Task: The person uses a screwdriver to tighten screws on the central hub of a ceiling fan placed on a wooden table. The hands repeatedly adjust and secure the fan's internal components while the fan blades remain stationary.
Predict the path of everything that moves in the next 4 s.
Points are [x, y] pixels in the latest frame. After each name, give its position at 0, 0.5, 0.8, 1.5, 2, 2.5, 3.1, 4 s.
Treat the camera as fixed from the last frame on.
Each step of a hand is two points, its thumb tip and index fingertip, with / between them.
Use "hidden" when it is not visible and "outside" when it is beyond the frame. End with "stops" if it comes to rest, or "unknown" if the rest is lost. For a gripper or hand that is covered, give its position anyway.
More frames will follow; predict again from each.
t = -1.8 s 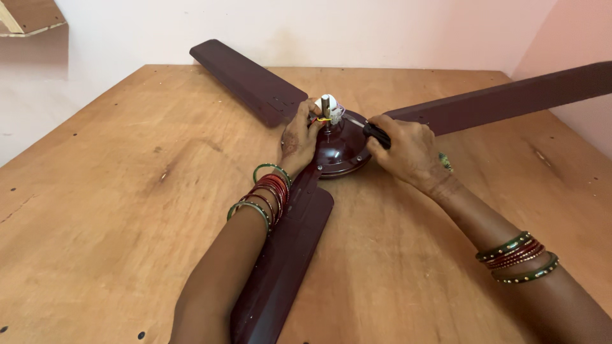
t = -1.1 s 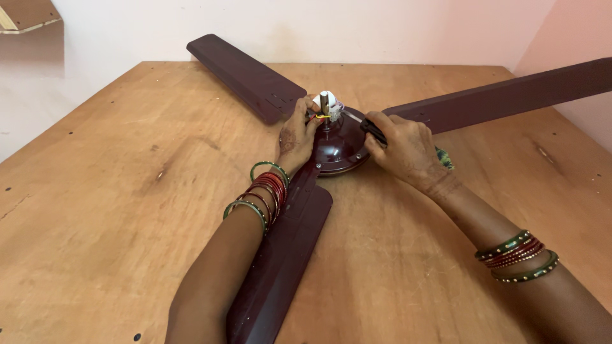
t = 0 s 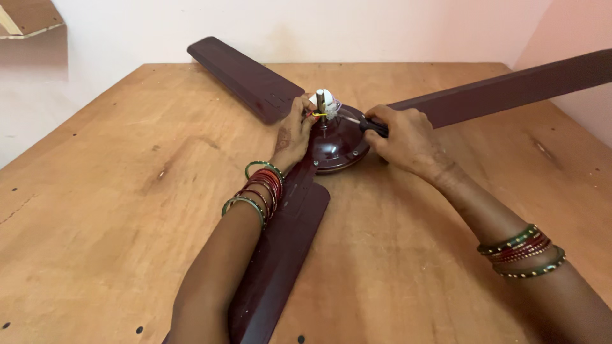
black-handled screwdriver: [369, 125] [366, 126] [366, 126] [367, 127] [365, 124] [363, 130] [364, 130] [357, 131]
white capacitor with wired bracket: [321, 98] [322, 97] [322, 97] [322, 98] [320, 96] [320, 97] [313, 98] [310, 111]
left hand: [315, 115]/[312, 108] [314, 115]/[311, 108] [315, 114]/[312, 109] [316, 115]/[313, 109] [313, 115]/[311, 109] [316, 117]/[311, 109] [326, 122]/[313, 105] [325, 122]/[309, 95]
right hand: [369, 134]/[369, 116] [365, 135]/[366, 116] [367, 137]/[364, 117] [367, 137]/[366, 117] [368, 130]/[367, 122] [361, 139]/[363, 121] [366, 130]/[361, 129] [358, 141]/[360, 120]

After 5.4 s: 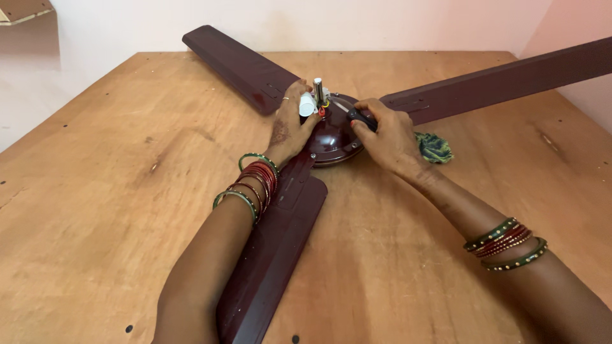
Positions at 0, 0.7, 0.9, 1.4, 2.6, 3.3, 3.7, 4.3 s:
black-handled screwdriver: [357, 116] [353, 114] [358, 111] [373, 85] [375, 51] [370, 56] [379, 60] [362, 61]
white capacitor with wired bracket: [307, 103] [306, 104] [306, 103] [307, 101] [328, 92] [332, 97] [334, 103] [332, 109]
left hand: [319, 115]/[308, 88] [315, 117]/[309, 86] [312, 109]/[307, 84] [302, 112]/[304, 81] [322, 112]/[307, 89] [326, 116]/[312, 85] [316, 113]/[312, 90] [306, 116]/[310, 88]
right hand: [356, 122]/[359, 103] [355, 122]/[351, 102] [361, 120]/[358, 101] [369, 99]/[381, 76] [387, 57]/[385, 43] [380, 43]/[385, 29] [382, 41]/[389, 31] [366, 48]/[368, 33]

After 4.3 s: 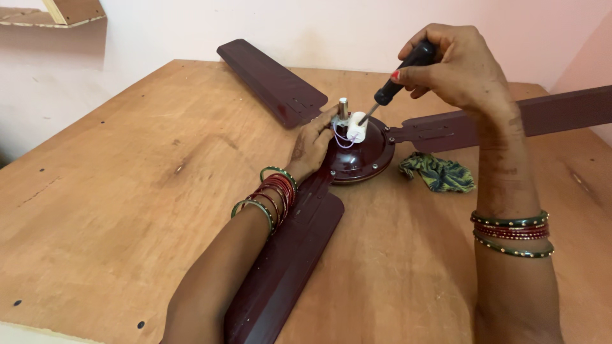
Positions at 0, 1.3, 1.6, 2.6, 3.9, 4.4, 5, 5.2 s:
black-handled screwdriver: [394, 85] [375, 96] [354, 117] [342, 125] [324, 113] [324, 120] [320, 124] [320, 125]
white capacitor with wired bracket: [358, 127] [361, 116] [362, 124] [344, 127] stops
left hand: [330, 132]/[337, 105] [329, 126]/[335, 110] [328, 121]/[334, 108] [348, 141]/[355, 129] [326, 116]/[335, 106] [326, 124]/[334, 117] [327, 125]/[316, 122] [324, 121]/[317, 121]
right hand: [400, 73]/[403, 58] [371, 103]/[376, 86] [354, 115]/[349, 102] [333, 110]/[343, 96] [338, 92]/[322, 66] [331, 96]/[314, 80] [315, 106]/[319, 89] [312, 102]/[322, 84]

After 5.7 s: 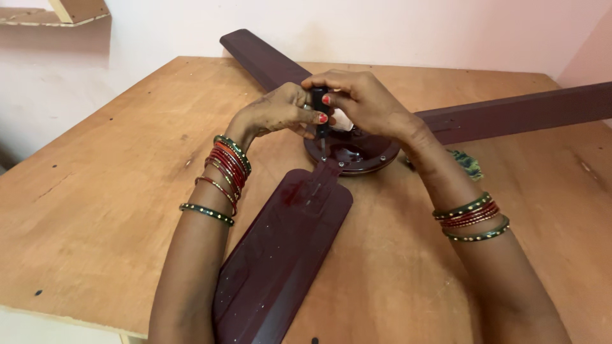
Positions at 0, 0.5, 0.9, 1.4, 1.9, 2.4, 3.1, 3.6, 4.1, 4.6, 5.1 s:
black-handled screwdriver: [321, 117] [320, 117] [315, 72] [305, 68] [299, 69] [300, 72] [300, 75] [300, 74] [302, 79] [298, 75] [297, 66]
left hand: [324, 117]/[311, 120] [330, 127]/[321, 126] [320, 83]/[314, 82] [306, 71]/[302, 71] [299, 77]/[293, 78] [300, 79]/[294, 79] [300, 82]/[296, 80] [299, 81]/[295, 80] [304, 84]/[300, 83] [299, 82]/[299, 84] [303, 79]/[293, 85]
right hand: [323, 98]/[305, 82] [316, 103]/[316, 83] [315, 52]/[301, 34] [300, 44]/[296, 41] [298, 54]/[291, 44] [299, 54]/[292, 44] [296, 59]/[294, 51] [295, 56]/[294, 46] [289, 63]/[311, 52] [291, 58]/[288, 49] [294, 50]/[284, 33]

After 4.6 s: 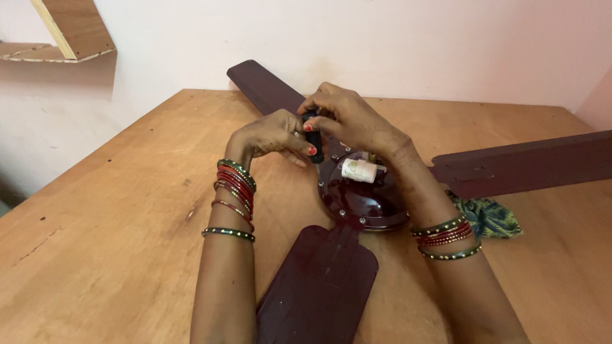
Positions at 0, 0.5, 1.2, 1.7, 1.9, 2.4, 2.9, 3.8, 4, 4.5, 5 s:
black-handled screwdriver: [315, 141] [316, 139] [322, 114] [326, 118] [326, 119] [326, 119] [326, 118] [330, 119] [327, 119] [334, 120] [337, 116]
left hand: [316, 149]/[315, 148] [321, 144]/[309, 150] [322, 120]/[326, 114] [329, 121]/[329, 118] [329, 120]/[329, 119] [330, 120]/[329, 119] [329, 120]/[329, 121] [336, 119]/[336, 115] [338, 120]/[333, 125] [341, 124]/[340, 127] [337, 133]/[332, 133]
right hand: [308, 125]/[304, 114] [314, 124]/[301, 103] [328, 107]/[322, 85] [330, 106]/[325, 85] [330, 106]/[323, 85] [330, 106]/[323, 86] [331, 105]/[323, 84] [323, 106]/[342, 92] [330, 102]/[322, 72] [331, 111]/[320, 89] [332, 114]/[338, 97]

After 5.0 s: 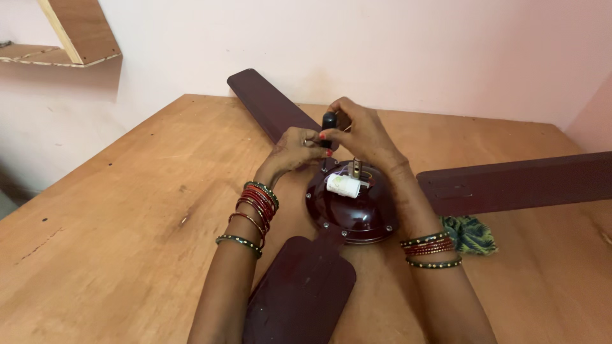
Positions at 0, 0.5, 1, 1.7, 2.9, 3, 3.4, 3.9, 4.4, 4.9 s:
black-handled screwdriver: [328, 136] [326, 137] [325, 138] [323, 138] [385, 133] [383, 133] [383, 137] [381, 136] [384, 131] [383, 130]
left hand: [329, 151]/[325, 150] [334, 150]/[326, 155] [332, 153]/[334, 148] [331, 150]/[330, 153] [361, 202]/[367, 174] [362, 203]/[370, 172] [373, 189]/[368, 162] [374, 141]/[371, 132] [388, 148]/[383, 148] [387, 142]/[382, 146]
right hand: [323, 134]/[330, 119] [319, 134]/[333, 117] [318, 135]/[324, 120] [327, 127]/[318, 112] [382, 119]/[383, 97] [381, 120]/[382, 98] [379, 124]/[379, 102] [378, 125]/[377, 101] [382, 120]/[382, 96] [382, 116]/[382, 91]

